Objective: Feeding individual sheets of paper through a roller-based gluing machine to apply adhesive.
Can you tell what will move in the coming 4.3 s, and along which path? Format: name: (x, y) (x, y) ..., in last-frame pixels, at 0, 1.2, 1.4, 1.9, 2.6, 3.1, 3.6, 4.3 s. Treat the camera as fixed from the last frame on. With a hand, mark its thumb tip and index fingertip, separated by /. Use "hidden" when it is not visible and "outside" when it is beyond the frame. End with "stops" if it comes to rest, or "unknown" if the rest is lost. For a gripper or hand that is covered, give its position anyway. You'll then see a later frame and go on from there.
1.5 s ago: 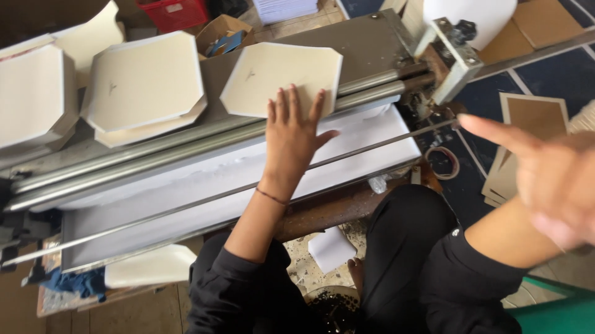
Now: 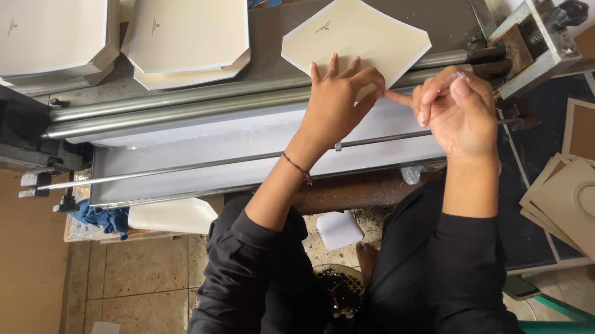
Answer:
left hand: (378, 92)/(377, 89) (359, 81)/(363, 82) (358, 83)/(362, 82) (360, 82)/(361, 87) (377, 90)/(366, 86) (380, 92)/(365, 87) (381, 94)/(364, 86) (384, 96)/(362, 85)
right hand: (457, 82)/(429, 103) (527, 68)/(486, 92) (525, 67)/(486, 90) (511, 68)/(479, 90) (431, 86)/(413, 101) (436, 85)/(417, 103) stops

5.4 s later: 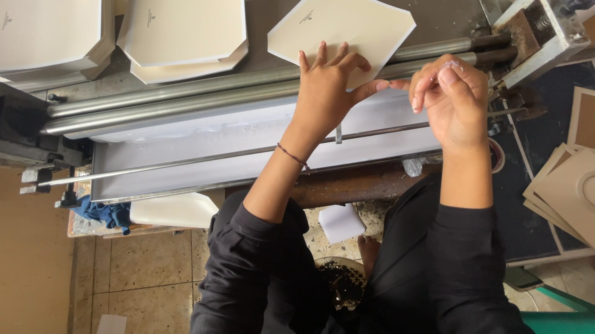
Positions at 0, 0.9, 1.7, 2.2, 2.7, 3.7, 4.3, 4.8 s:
cream octagonal paper sheet: (341, 32) (340, 32) (340, 33) (339, 35) (353, 34) (372, 34) (398, 43) (373, 35)
left hand: (385, 86)/(363, 71) (385, 85)/(361, 69) (372, 92)/(364, 57) (348, 76)/(358, 52) (365, 84)/(377, 57) (382, 79)/(396, 55) (384, 77)/(408, 57) (347, 68)/(358, 72)
right hand: (442, 72)/(422, 90) (442, 71)/(423, 90) (445, 68)/(426, 88) (455, 59)/(447, 81) (470, 52)/(456, 77) (502, 46)/(468, 72) (533, 61)/(493, 86) (522, 61)/(483, 87)

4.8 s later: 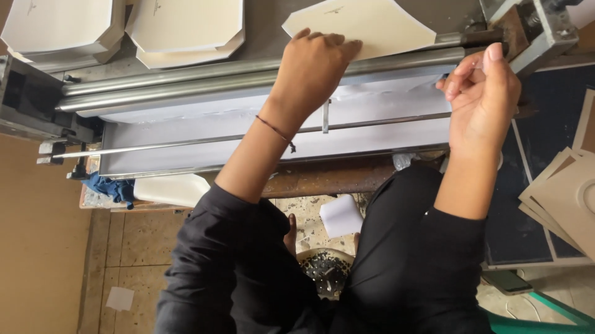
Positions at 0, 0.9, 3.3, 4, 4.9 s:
cream octagonal paper sheet: (360, 26) (309, 6) hidden hidden hidden
cream octagonal paper sheet: (188, 13) (188, 13) (194, 6) (306, 2) (333, 93)
left hand: (335, 57)/(346, 62) (328, 33)/(309, 36) (231, 20)/(238, 20) (335, 30)/(320, 18) (266, 26)/(246, 20)
right hand: (493, 53)/(460, 78) (433, 65)/(417, 89) (539, 75)/(544, 57) (369, 139)/(366, 159) (367, 140)/(363, 130)

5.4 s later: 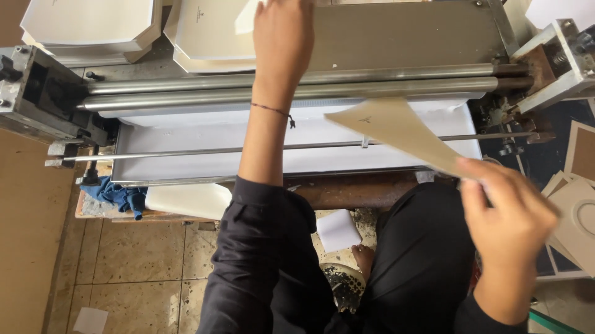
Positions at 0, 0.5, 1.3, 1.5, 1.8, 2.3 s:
cream octagonal paper sheet: (400, 132) (550, 75) (438, 87) (436, 88) (441, 87) (450, 85)
cream octagonal paper sheet: (256, 13) (375, 48) (376, 37) (376, 39) stops
left hand: (297, 13)/(304, 20) (384, 93)/(408, 69) (412, 107)/(413, 64) (411, 104)/(412, 63) (412, 106)/(411, 67) (404, 115)/(411, 63)
right hand: (487, 162)/(465, 163) (526, 141)/(544, 146) (452, 149)/(465, 148) (450, 150)/(462, 150) (451, 149)/(461, 148) (454, 148)/(466, 150)

